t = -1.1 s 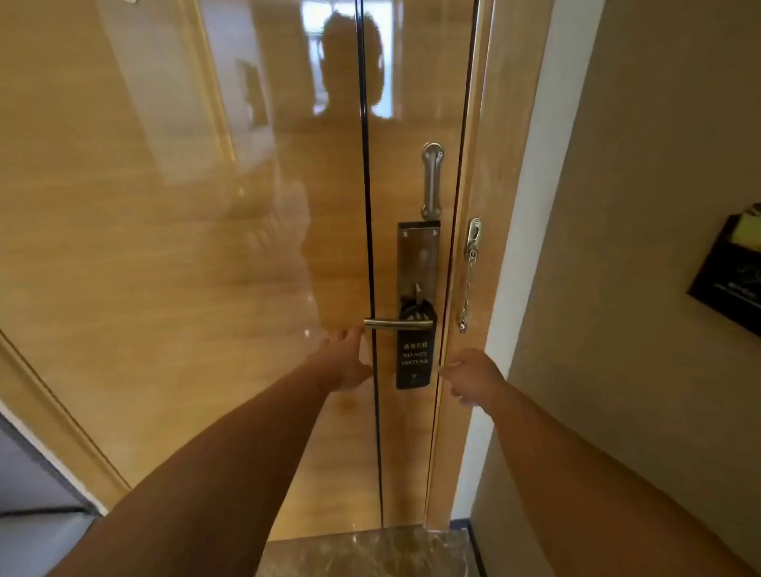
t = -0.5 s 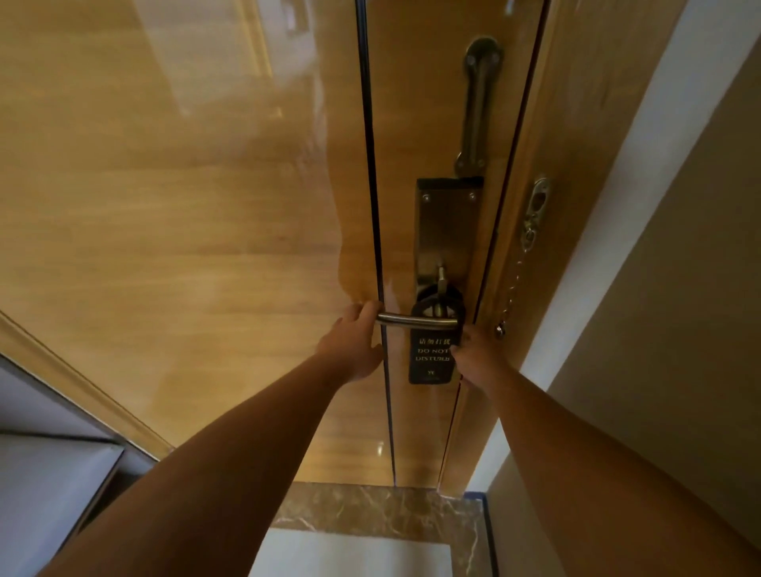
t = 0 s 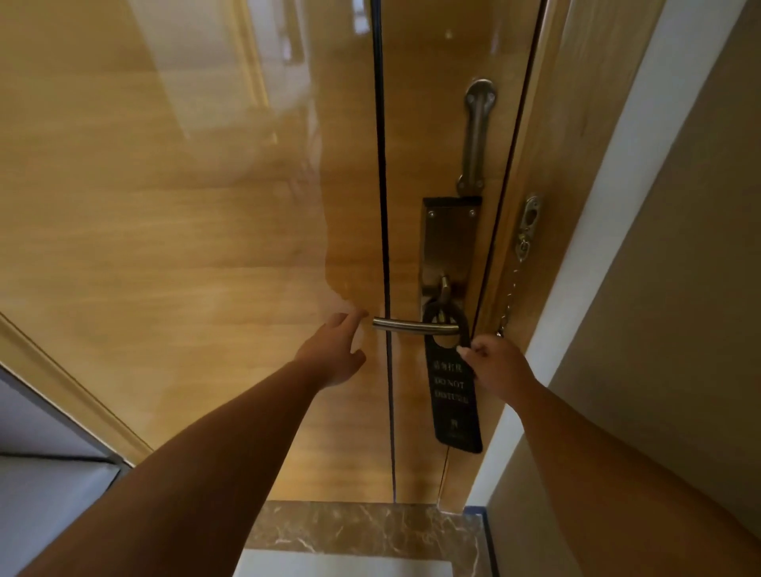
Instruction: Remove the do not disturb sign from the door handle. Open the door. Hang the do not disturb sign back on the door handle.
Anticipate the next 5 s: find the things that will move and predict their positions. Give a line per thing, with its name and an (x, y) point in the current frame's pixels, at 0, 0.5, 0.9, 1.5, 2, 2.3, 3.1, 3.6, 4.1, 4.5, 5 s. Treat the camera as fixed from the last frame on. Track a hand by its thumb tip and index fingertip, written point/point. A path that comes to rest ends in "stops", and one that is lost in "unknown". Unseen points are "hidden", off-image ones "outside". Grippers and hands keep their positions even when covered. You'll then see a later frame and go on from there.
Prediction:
black do not disturb sign: (451, 381) (333, 392) (457, 420) (499, 431) (489, 460) outside hidden hidden outside outside hidden
glossy wooden door with metal lever handle: (279, 250) (279, 250) (294, 243) (332, 264) (290, 284) (236, 363) outside outside outside hidden hidden
left hand: (362, 351)/(364, 308) (297, 358)/(296, 331) (423, 318)/(410, 329) (422, 342)/(430, 345) (418, 408)/(417, 419) (371, 523)/(354, 553) outside unknown
right hand: (460, 349)/(471, 362) (351, 357)/(353, 365) (469, 365)/(460, 379) (513, 380)/(502, 395) (497, 392)/(480, 401) (473, 557)/(448, 552) unknown

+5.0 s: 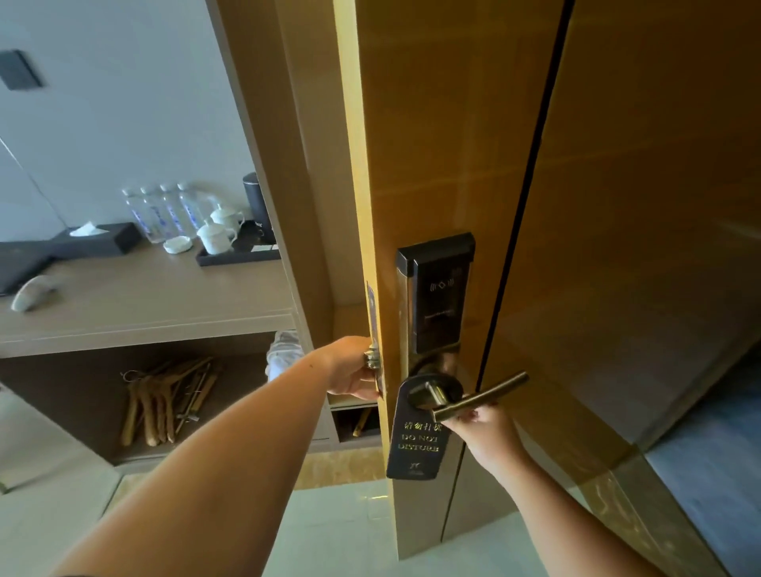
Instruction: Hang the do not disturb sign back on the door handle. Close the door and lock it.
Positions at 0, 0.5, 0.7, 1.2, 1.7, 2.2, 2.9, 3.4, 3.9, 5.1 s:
black do not disturb sign: (420, 431) (445, 451) (469, 482) (469, 482) (469, 482) hidden hidden hidden hidden hidden
glossy wooden door with metal lever handle: (529, 268) (553, 275) (588, 298) (696, 388) outside outside outside outside outside outside
left hand: (388, 353)/(398, 364) (406, 385)/(413, 386) (414, 422)/(429, 411) (507, 547)/(536, 394) outside outside outside unknown
right hand: (436, 413)/(444, 418) (484, 434)/(477, 434) (507, 482)/(506, 462) outside outside unknown

